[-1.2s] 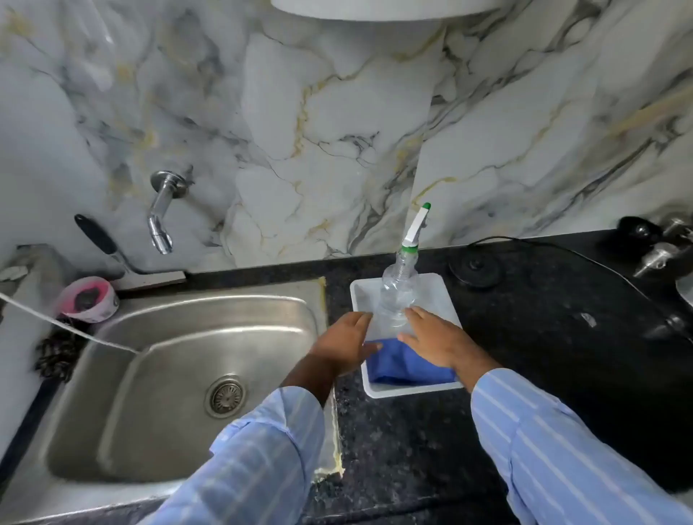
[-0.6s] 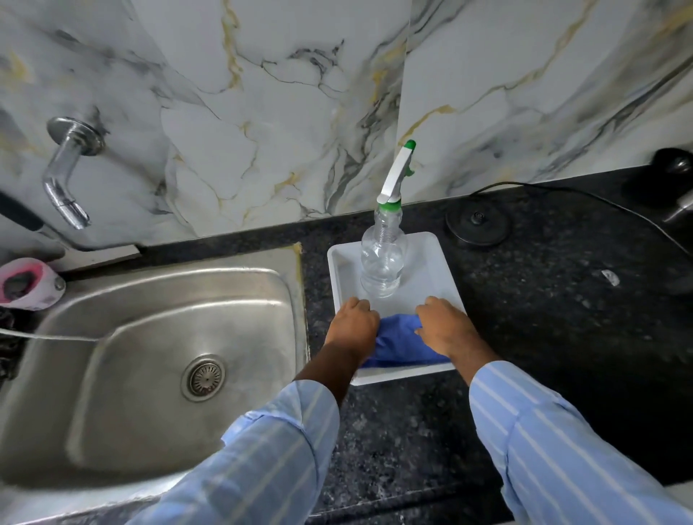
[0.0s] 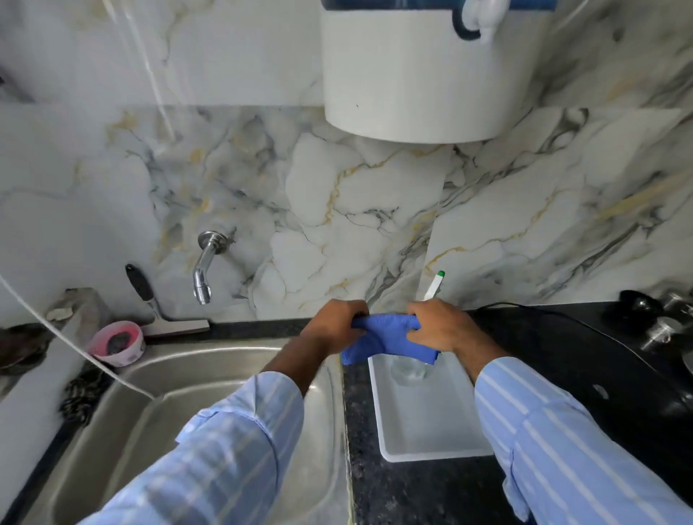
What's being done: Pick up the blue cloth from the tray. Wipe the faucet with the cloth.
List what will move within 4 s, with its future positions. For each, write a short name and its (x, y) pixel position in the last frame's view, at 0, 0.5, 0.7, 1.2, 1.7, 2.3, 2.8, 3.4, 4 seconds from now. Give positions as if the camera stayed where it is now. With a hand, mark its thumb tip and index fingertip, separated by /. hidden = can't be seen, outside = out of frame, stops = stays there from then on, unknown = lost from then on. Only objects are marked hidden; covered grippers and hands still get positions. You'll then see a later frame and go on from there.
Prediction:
blue cloth: (388, 337) (252, 249) (211, 242) (219, 244) (225, 245) (211, 253) (222, 245) (229, 249) (217, 260)
left hand: (353, 330)/(362, 323) (211, 242)/(201, 227) (174, 230)/(154, 219) (213, 244)/(190, 239) (218, 245)/(216, 253) (236, 264)/(226, 264) (222, 247)/(223, 257) (220, 248)/(213, 253) (213, 261)/(200, 263)
right hand: (415, 331)/(421, 326) (293, 244)/(292, 237) (253, 236)/(255, 226) (239, 233)/(245, 230) (213, 140)/(207, 103) stops

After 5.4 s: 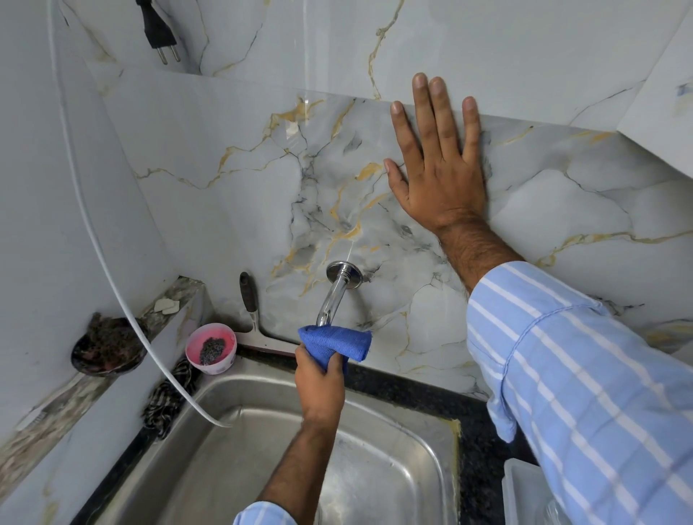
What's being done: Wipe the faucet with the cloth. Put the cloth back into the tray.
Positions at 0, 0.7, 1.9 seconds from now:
blue cloth: (335, 344) (349, 406) (498, 502)
left hand: (335, 354)/(321, 349) (348, 414)/(341, 407) (469, 501)/(446, 464)
right hand: (397, 152)/(411, 97) (370, 209)/(382, 165) (560, 506)/(561, 495)

